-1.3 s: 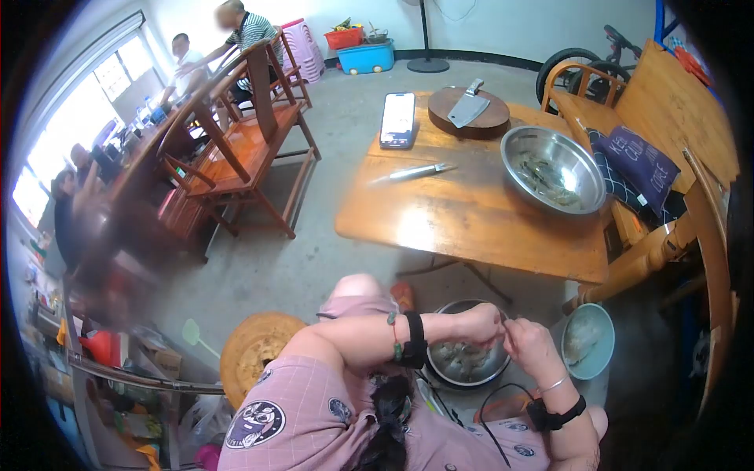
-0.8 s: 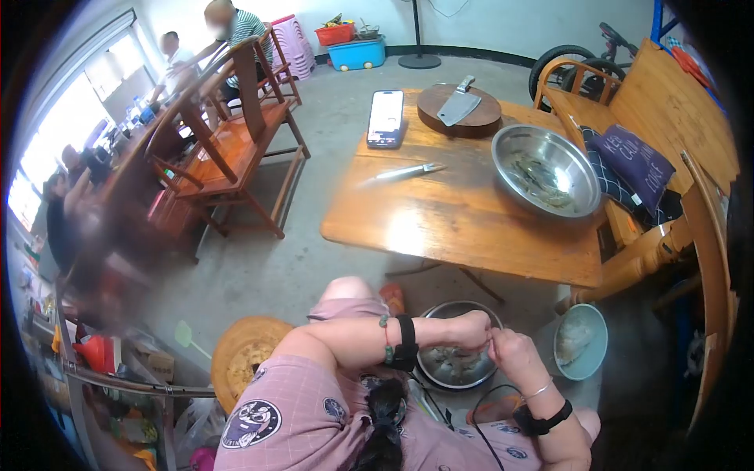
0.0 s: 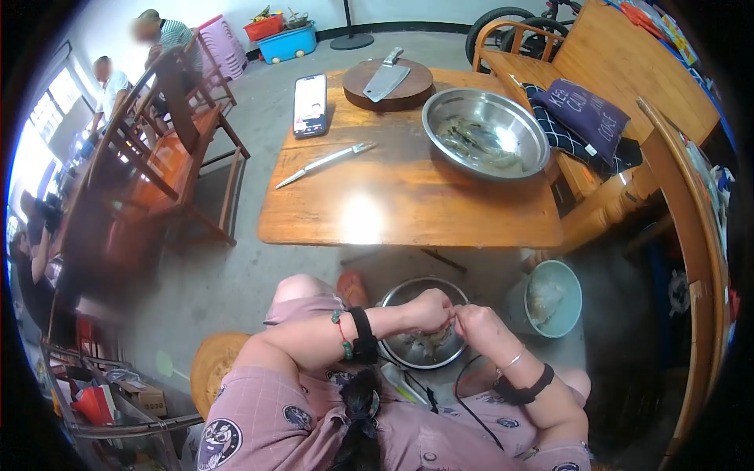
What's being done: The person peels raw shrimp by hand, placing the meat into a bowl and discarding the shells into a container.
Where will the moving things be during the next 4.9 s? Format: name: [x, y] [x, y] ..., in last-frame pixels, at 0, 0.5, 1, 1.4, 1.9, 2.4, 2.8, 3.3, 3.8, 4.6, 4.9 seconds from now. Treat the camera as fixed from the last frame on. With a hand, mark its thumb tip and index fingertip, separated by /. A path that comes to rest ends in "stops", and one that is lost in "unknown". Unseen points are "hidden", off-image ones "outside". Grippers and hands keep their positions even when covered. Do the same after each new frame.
raw grey shrimp: [452, 314] [452, 314] [455, 314] [460, 306] [457, 308] [456, 307] [455, 307] [464, 304] [466, 306] [468, 280] [463, 289]
left hand: [453, 308]/[447, 322] [452, 307]/[446, 320] [455, 308]/[449, 321] [458, 299]/[453, 312] [459, 302]/[455, 312] [459, 300]/[459, 311] [457, 301]/[458, 307] [460, 298]/[461, 301] [463, 299]/[465, 303] [456, 276]/[459, 270] [455, 280]/[455, 289]
right hand: [459, 320]/[461, 319] [460, 314]/[460, 314] [462, 310]/[458, 308] [461, 308]/[457, 300] [463, 308]/[456, 299] [463, 307]/[458, 295] [463, 305]/[456, 294] [469, 303]/[463, 290] [471, 296]/[467, 296] [460, 319]/[452, 324] [527, 286]/[529, 288]

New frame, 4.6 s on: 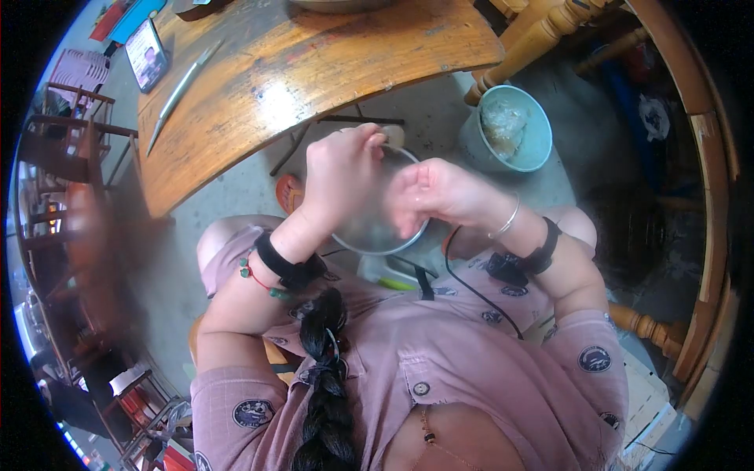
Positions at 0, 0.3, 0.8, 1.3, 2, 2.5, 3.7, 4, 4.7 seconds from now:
raw grey shrimp: [392, 137] [392, 149] [395, 150] [389, 157] hidden hidden hidden hidden hidden
raw grey shrimp: hidden hidden hidden hidden outside outside [399, 161] hidden hidden
left hand: [374, 137]/[375, 128] [376, 142]/[383, 153] [381, 144]/[390, 160] [385, 160]/[385, 174] [371, 183]/[365, 176] [374, 180]/[363, 175] [390, 163]/[392, 169] [391, 166]/[395, 168] [391, 172]/[391, 178]
right hand: [398, 193]/[392, 201] [477, 120]/[481, 121] [541, 109]/[534, 105] [393, 164]/[385, 153] outside outside [409, 169]/[409, 157] [408, 174]/[406, 166] [388, 184]/[400, 169]

